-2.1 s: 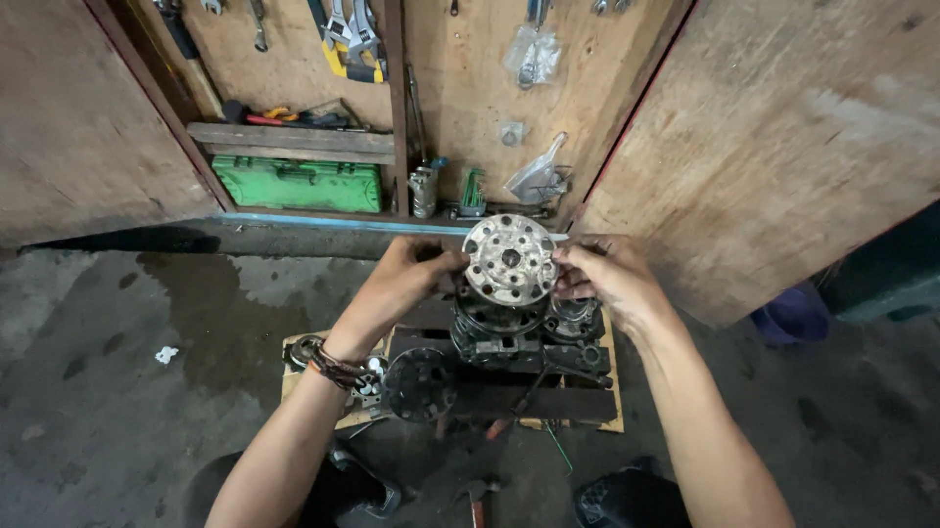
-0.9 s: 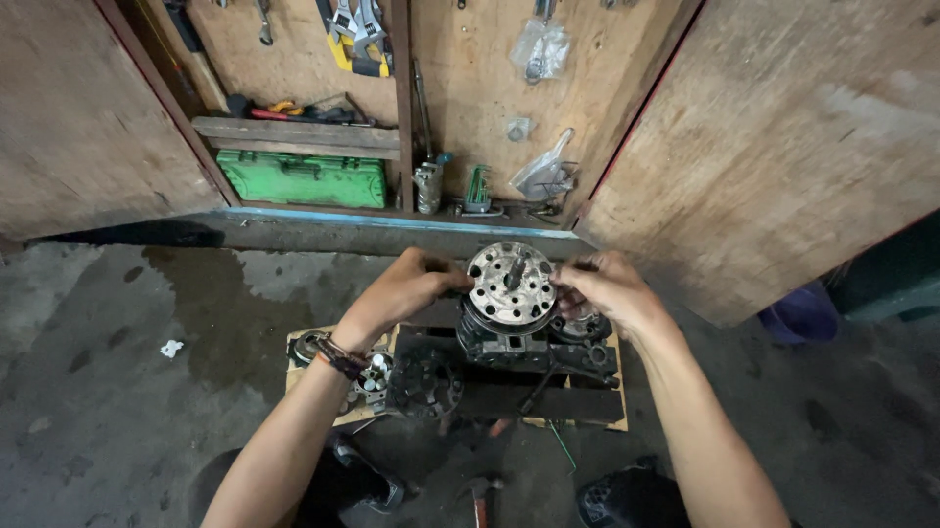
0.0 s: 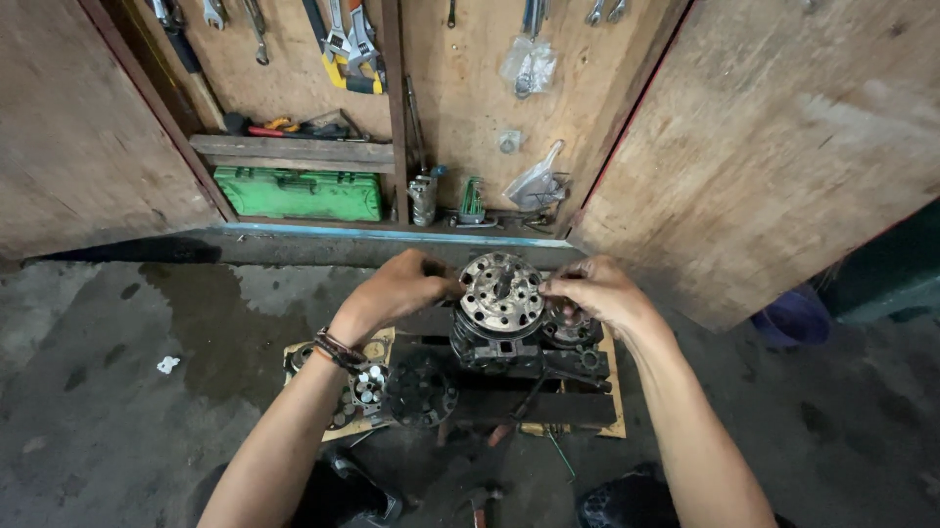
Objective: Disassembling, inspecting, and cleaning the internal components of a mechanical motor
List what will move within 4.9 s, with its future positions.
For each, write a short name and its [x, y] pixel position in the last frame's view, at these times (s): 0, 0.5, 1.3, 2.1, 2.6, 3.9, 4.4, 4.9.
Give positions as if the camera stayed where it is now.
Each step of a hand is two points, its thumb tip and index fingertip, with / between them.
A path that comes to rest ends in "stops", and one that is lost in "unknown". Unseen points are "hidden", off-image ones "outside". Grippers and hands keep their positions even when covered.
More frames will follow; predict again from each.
left hand: [464, 291]/[454, 299] [464, 290]/[452, 295] [458, 291]/[452, 293] [467, 289]/[459, 285] [450, 276]/[443, 285] [460, 294]/[455, 283] [481, 316]/[468, 274] [476, 310]/[470, 274]
right hand: [545, 290]/[549, 294] [546, 288]/[552, 297] [545, 291]/[554, 296] [541, 284]/[555, 292] [544, 290]/[557, 299] [543, 300]/[551, 296] [536, 309]/[534, 269] [528, 308]/[527, 274]

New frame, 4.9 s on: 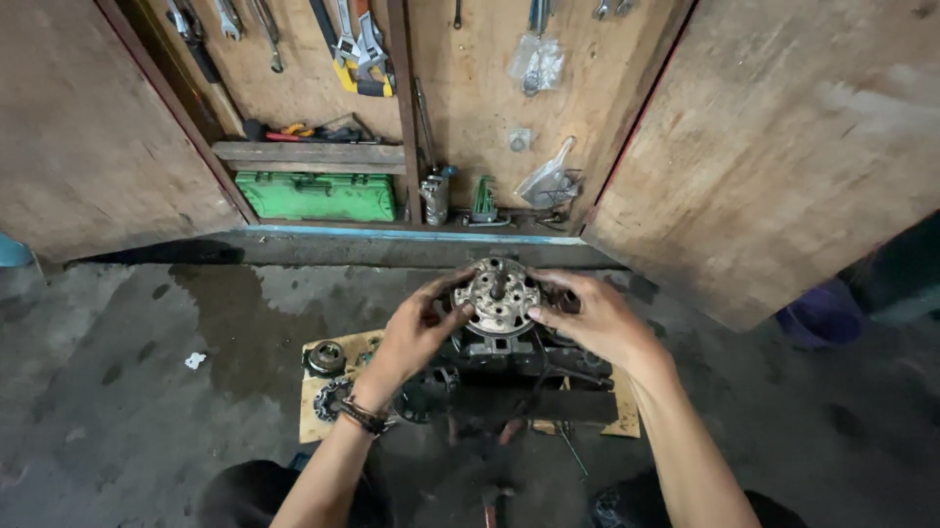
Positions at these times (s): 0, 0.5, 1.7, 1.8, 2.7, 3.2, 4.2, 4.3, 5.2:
small star-shaped metal washer: hidden hidden [588, 357] [588, 355] [585, 358] [591, 340] [503, 267] [497, 270] [494, 295]
left hand: [476, 313]/[472, 277] [461, 326]/[456, 283] [412, 429]/[413, 402] [415, 431]/[414, 404] [428, 443]/[431, 417] [440, 442]/[438, 416] [476, 282]/[482, 263] [476, 281]/[482, 265] [478, 310]/[481, 286]
right hand: [529, 311]/[530, 275] [570, 317]/[567, 284] [601, 369]/[600, 348] [601, 371]/[600, 341] [599, 364]/[598, 352] [604, 355]/[600, 333] [527, 272]/[527, 266] [524, 276]/[518, 270] [521, 300]/[510, 295]

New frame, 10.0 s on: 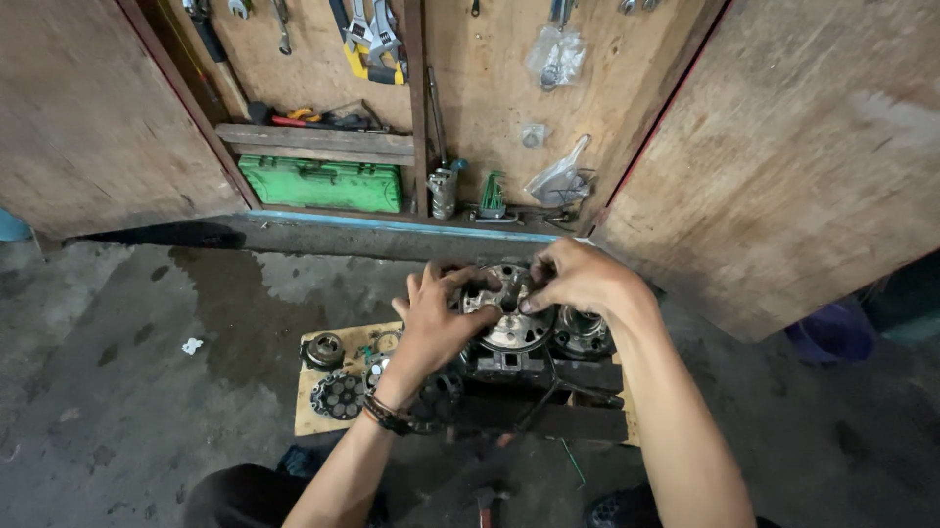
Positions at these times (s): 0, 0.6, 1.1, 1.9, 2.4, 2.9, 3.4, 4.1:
left hand: [498, 317]/[493, 285] [508, 322]/[495, 283] [506, 316]/[491, 280] [443, 315]/[444, 299] [397, 376]/[398, 363] [366, 414]/[366, 399] [356, 407]/[355, 396] [422, 399]/[423, 376]
right hand: [528, 311]/[540, 294] [531, 304]/[530, 294] [522, 374]/[516, 350] [640, 449]/[636, 442] [643, 455]/[633, 444] [643, 462]/[641, 446] [680, 469]/[682, 435] [638, 469]/[640, 464]

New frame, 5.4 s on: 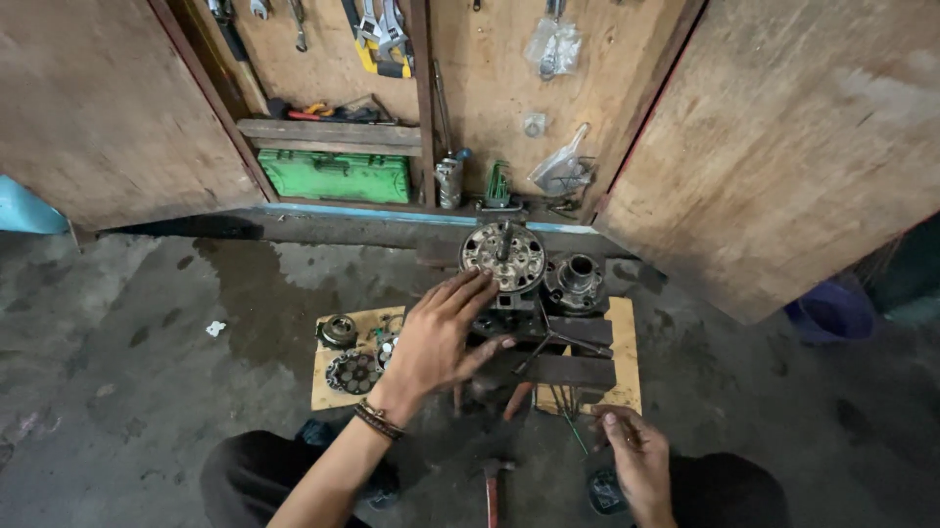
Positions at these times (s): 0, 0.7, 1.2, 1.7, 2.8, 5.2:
left hand: [509, 342]/[495, 281] [449, 335]/[445, 319] [434, 346]/[435, 329] [413, 350]/[421, 327] [491, 460]/[510, 418] unknown
right hand: [609, 420]/[597, 413] [599, 445]/[593, 453] [583, 457]/[576, 455] [575, 470]/[573, 474] [561, 396]/[550, 361] [560, 305]/[565, 288]

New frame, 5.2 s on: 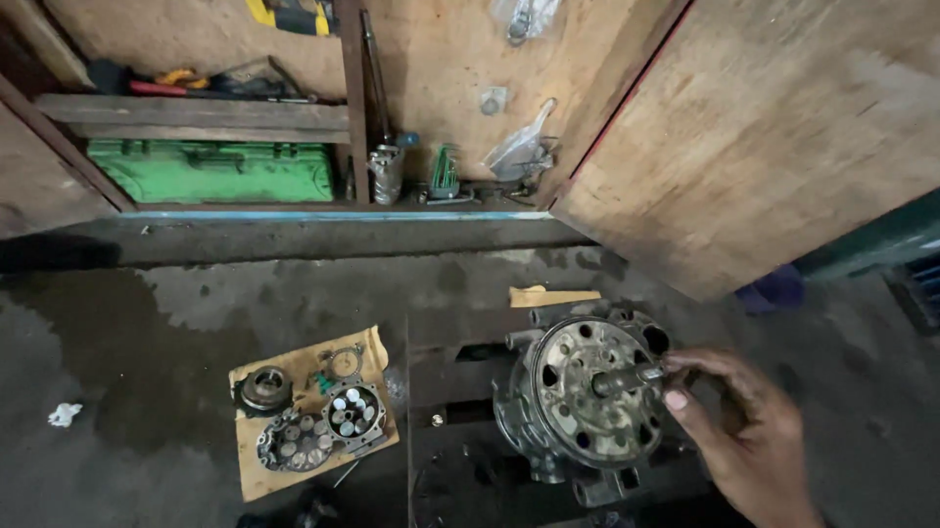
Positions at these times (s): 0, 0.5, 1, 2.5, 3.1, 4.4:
dark teal rag: hidden hidden outside [668, 398] [683, 418] outside
right hand: [673, 396]/[671, 365] [758, 454]/[750, 492] outside [637, 462]/[608, 421] [664, 477]/[641, 435] [681, 424]/[680, 371]

